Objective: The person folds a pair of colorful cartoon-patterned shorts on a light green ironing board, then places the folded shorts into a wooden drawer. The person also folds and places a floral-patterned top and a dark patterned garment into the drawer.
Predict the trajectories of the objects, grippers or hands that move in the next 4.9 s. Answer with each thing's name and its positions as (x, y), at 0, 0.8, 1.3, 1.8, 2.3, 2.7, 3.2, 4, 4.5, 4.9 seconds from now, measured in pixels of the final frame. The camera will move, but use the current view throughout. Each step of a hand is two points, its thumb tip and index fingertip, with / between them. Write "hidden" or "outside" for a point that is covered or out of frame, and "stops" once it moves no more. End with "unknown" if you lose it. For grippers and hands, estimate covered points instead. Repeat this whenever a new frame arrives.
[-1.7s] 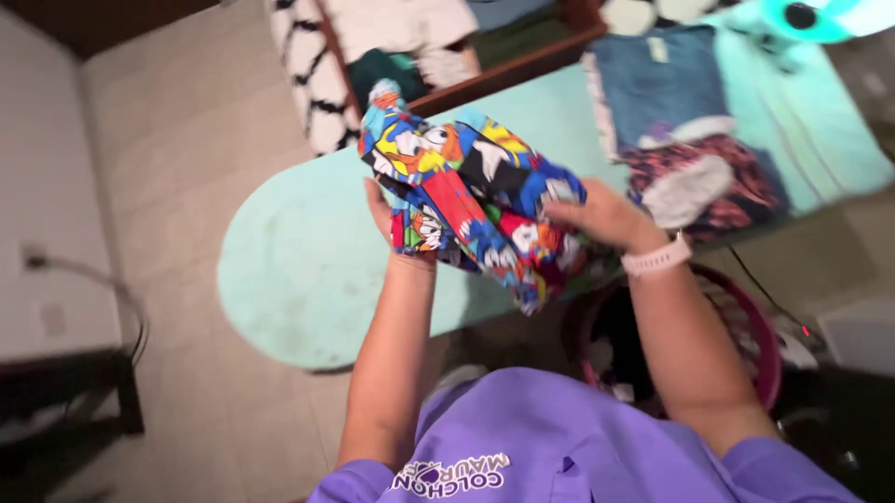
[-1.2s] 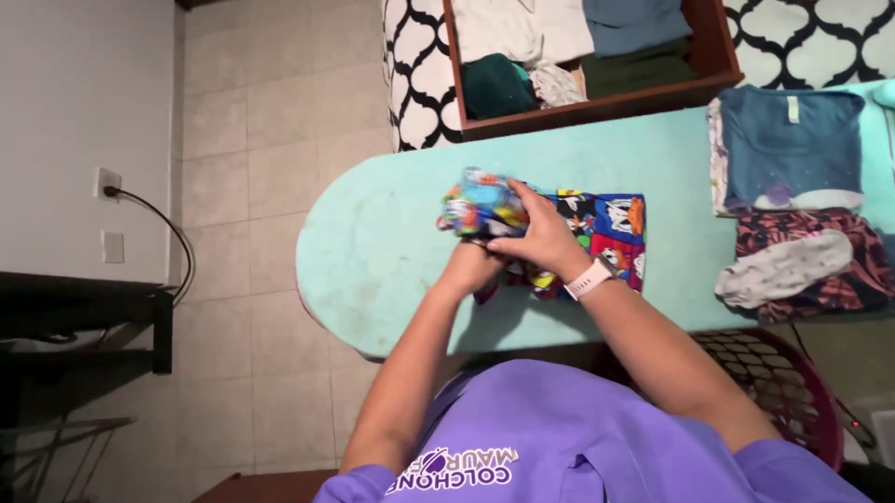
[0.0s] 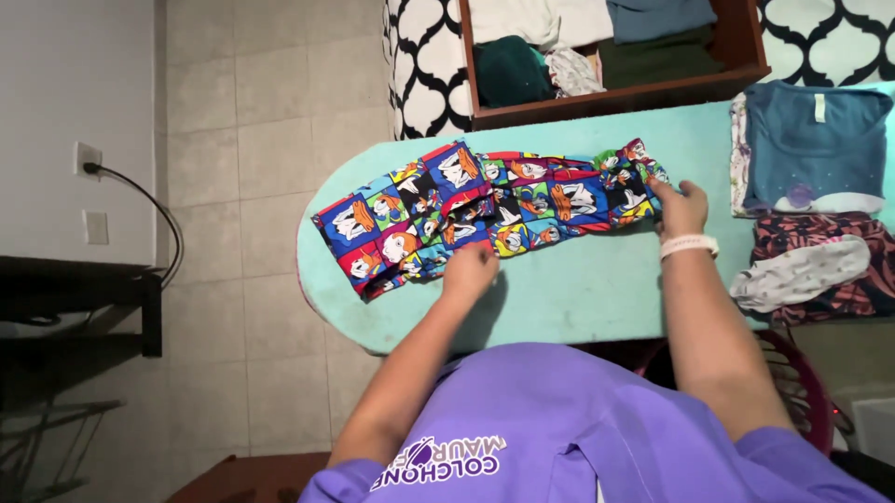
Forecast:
colorful cartoon-patterned pants: (482, 212) (494, 214) (496, 243) (498, 238) (479, 251) (470, 252) (482, 248) (492, 240) (484, 244) (481, 244)
left hand: (497, 259)/(492, 265) (485, 246)/(476, 252) (508, 302)/(500, 310) (535, 267)/(528, 234) (341, 197)/(305, 184) (320, 238)/(307, 241) (478, 212)/(476, 203) (481, 288)/(480, 279) (516, 239)/(516, 215) (514, 232)/(500, 201)
right hand: (650, 176)/(682, 183) (646, 192)/(664, 190) (679, 232)/(699, 219) (562, 234)/(569, 198) (570, 222)/(581, 186) (582, 200)/(583, 188) (607, 195)/(615, 183) (645, 297)/(642, 286) (622, 206)/(641, 207) (666, 174)/(671, 175)

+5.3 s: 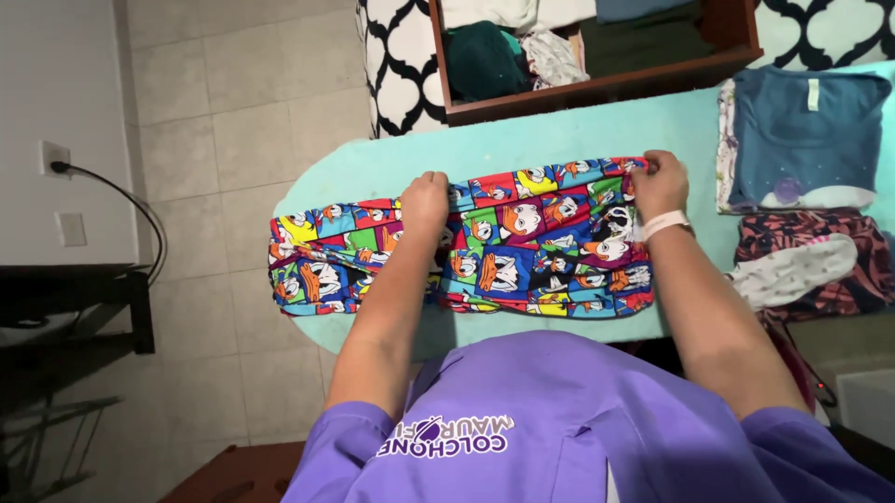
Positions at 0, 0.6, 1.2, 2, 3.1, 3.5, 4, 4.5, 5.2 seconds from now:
left hand: (442, 184)/(440, 187) (455, 195)/(454, 196) (474, 188)/(476, 177) (485, 188)/(478, 182) (498, 216)/(497, 174) (549, 309)/(574, 275) (555, 288)/(561, 283) (548, 233)/(550, 224) (499, 215)/(495, 210)
right hand: (634, 170)/(646, 157) (553, 179)/(558, 183) (548, 177)/(554, 176) (547, 175)/(558, 172) (566, 178)/(578, 151) (590, 220)/(598, 216) (636, 245)/(659, 258) (655, 225)/(663, 216) (610, 204)/(618, 174)

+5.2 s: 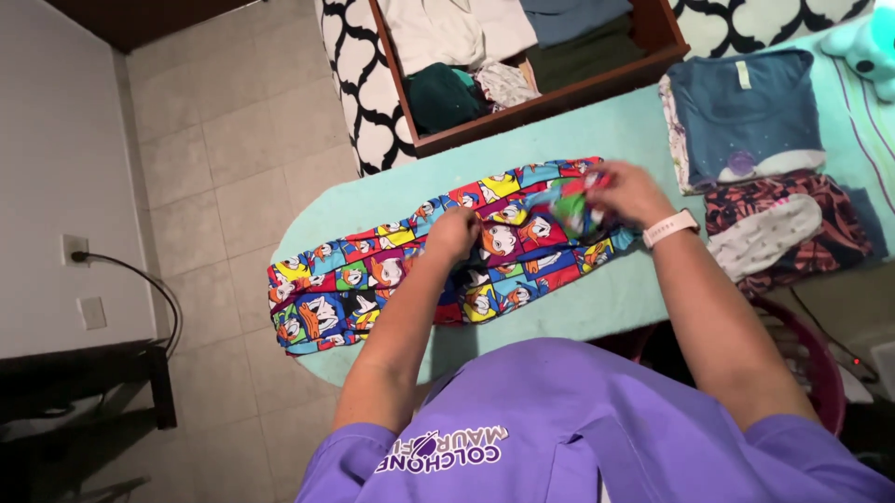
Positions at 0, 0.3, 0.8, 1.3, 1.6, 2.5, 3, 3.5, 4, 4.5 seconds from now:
left hand: (480, 229)/(477, 226) (468, 216)/(459, 207) (449, 204)/(440, 189) (438, 276)/(405, 253) (381, 291)/(342, 286) (346, 268)/(347, 255) (333, 260)/(327, 254) (325, 239)/(323, 235) (352, 276)/(345, 267) (331, 301)/(324, 293)
right hand: (577, 200)/(581, 172) (579, 172)/(599, 154) (552, 175)/(554, 154) (493, 257)/(483, 221) (495, 254)/(486, 219) (431, 220)/(426, 211) (431, 215)/(435, 204) (433, 198)/(436, 192) (452, 246)/(453, 227) (474, 215)/(478, 203)

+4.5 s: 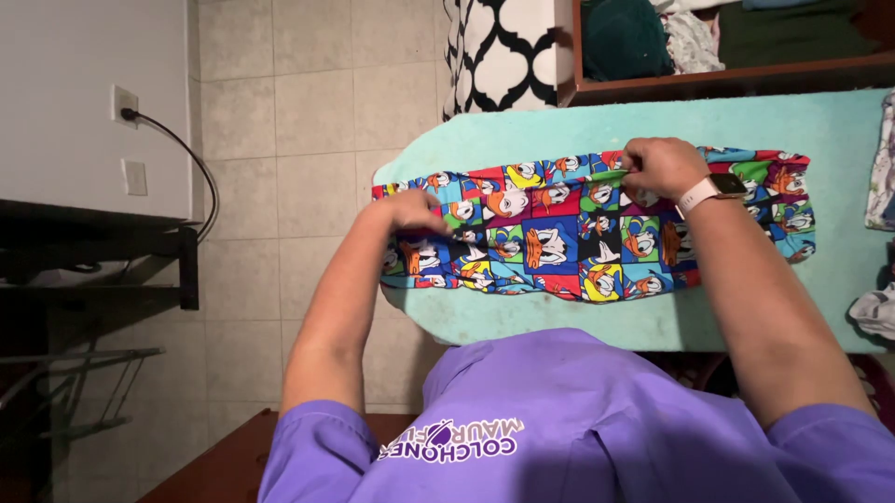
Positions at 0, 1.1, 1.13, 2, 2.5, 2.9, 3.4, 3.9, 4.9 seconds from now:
left hand: (450, 238)/(438, 227) (470, 199)/(472, 194) (472, 197)/(473, 195) (494, 228)/(499, 218) (505, 203)/(501, 199) (507, 217)/(504, 220) (509, 165)/(502, 163) (506, 161)/(495, 167) (555, 169)/(551, 164)
right hand: (623, 184)/(630, 171) (596, 195)/(603, 186) (597, 197)/(605, 189) (584, 221)/(589, 216) (576, 211)/(580, 181) (583, 209)/(593, 206) (596, 154)/(612, 154) (586, 166)/(596, 164) (623, 196)/(627, 185)

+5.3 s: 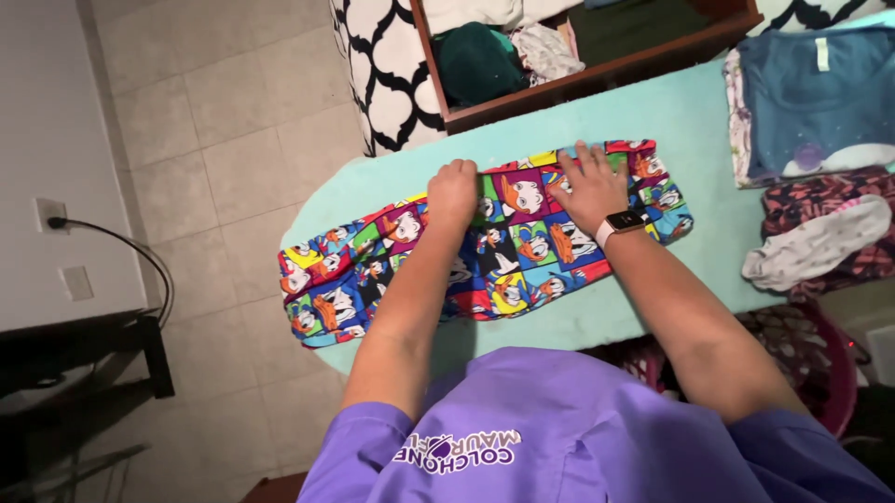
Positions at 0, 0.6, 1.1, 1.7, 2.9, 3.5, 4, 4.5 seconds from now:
left hand: (469, 174)/(468, 174) (520, 242)/(495, 204) (487, 267)/(479, 236) (504, 297)/(508, 281) (475, 289)/(469, 290) (468, 299)/(465, 298) (496, 302)/(489, 283) (509, 318)/(493, 289)
right hand: (551, 188)/(561, 154) (522, 227)/(523, 184) (547, 210)/(534, 194) (528, 297)/(497, 254) (508, 277)/(499, 260) (509, 269)/(507, 254) (510, 267)/(511, 253) (517, 294)/(517, 278)

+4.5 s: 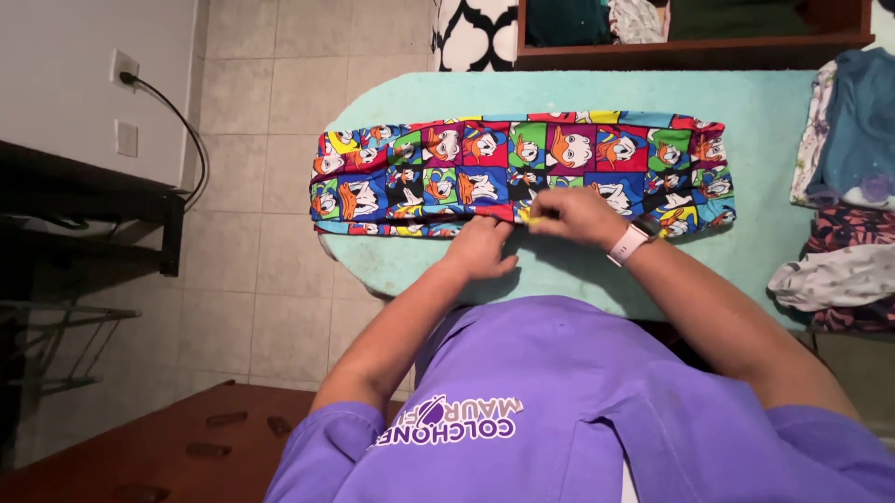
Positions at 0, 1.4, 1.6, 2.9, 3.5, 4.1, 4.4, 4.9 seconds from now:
colorful cartoon-patterned pants: (520, 173) (524, 189) (515, 187) (529, 202) (522, 192) (531, 195) (533, 195) (520, 188)
left hand: (515, 262)/(508, 230) (548, 201)/(552, 188) (567, 232)/(576, 188) (411, 166)/(402, 161) (402, 173)/(401, 161) (403, 183)/(400, 182) (398, 179)/(392, 179) (381, 126)/(376, 120)
right hand: (531, 231)/(536, 218) (680, 175)/(741, 148) (693, 176)/(722, 150) (555, 172)/(579, 157) (493, 185)/(509, 146) stops

